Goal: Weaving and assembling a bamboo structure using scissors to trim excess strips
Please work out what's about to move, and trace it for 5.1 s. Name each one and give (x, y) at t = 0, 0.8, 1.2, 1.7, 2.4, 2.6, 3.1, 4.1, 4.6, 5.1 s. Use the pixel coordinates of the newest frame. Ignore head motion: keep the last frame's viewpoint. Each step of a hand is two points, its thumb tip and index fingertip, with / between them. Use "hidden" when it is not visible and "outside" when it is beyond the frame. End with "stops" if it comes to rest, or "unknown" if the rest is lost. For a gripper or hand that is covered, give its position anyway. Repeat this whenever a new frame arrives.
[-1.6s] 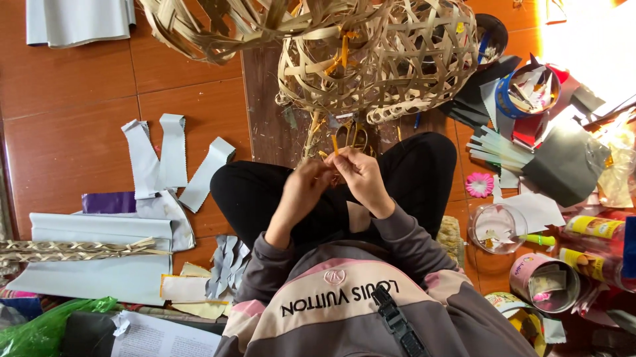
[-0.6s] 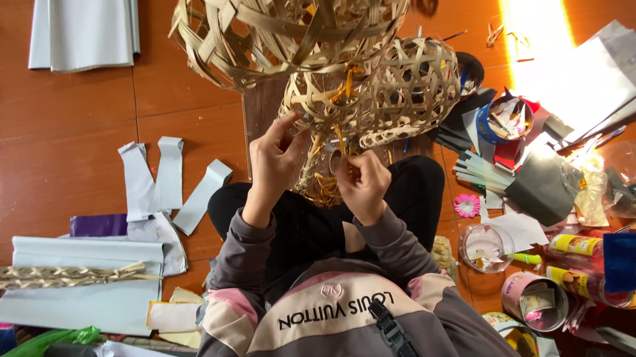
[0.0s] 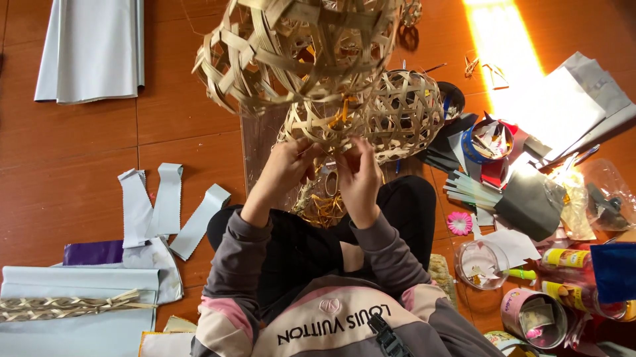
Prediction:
orange tying strip: (333, 151) (323, 153) (324, 153) (338, 185) (340, 188) (342, 188) (323, 149) (312, 155) (327, 160) (294, 169)
left hand: (322, 147)/(320, 159) (316, 143)/(319, 142) (310, 142)/(314, 139) (307, 137)/(302, 147) (309, 130)/(302, 150) (308, 131)/(305, 144) (309, 137)/(309, 139) (306, 167)/(303, 167) (329, 160)/(324, 159) (324, 160)/(323, 153)
right hand: (340, 153)/(345, 141) (324, 147)/(317, 148) (328, 147)/(322, 146) (327, 141)/(317, 138) (325, 141)/(320, 148) (323, 143)/(318, 148) (322, 147)/(318, 156) (320, 151)/(315, 143) (336, 170)/(339, 136) (330, 159)/(329, 157)

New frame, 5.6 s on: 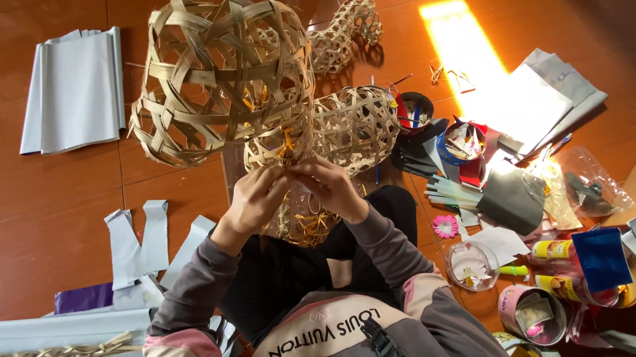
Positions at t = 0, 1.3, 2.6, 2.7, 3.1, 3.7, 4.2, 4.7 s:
orange tying strip: (288, 171) (291, 168) (293, 170) (297, 169) (301, 161) (280, 171) (289, 168) (286, 182)
left hand: (285, 178)/(287, 180) (287, 182)/(288, 176) (287, 178)/(291, 179) (285, 173)/(288, 171) (280, 175)/(275, 160) (275, 175)/(272, 172) (276, 179)/(275, 182) (294, 191)/(285, 196)
right hand: (295, 175)/(288, 170) (308, 177)/(295, 176) (307, 176)/(292, 176) (302, 178)/(296, 180) (289, 177)/(286, 174) (286, 178)/(277, 177) (294, 170)/(291, 168) (291, 240)/(292, 230)

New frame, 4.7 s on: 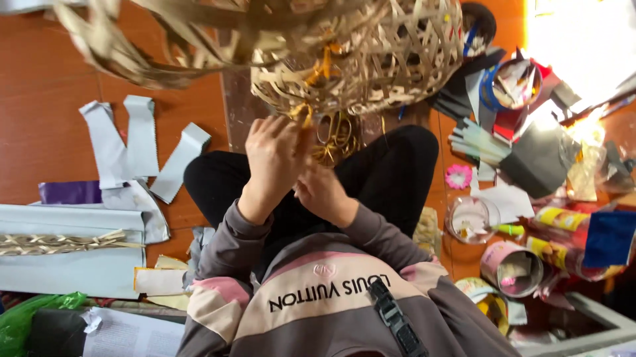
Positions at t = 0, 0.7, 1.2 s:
metal scissors: (341, 129) (338, 122) (334, 172)
left hand: (312, 131)/(299, 135) (290, 143)/(298, 140) (279, 151)/(290, 153)
right hand: (296, 180)/(300, 169) (332, 135)/(346, 112) (347, 198)/(331, 178)

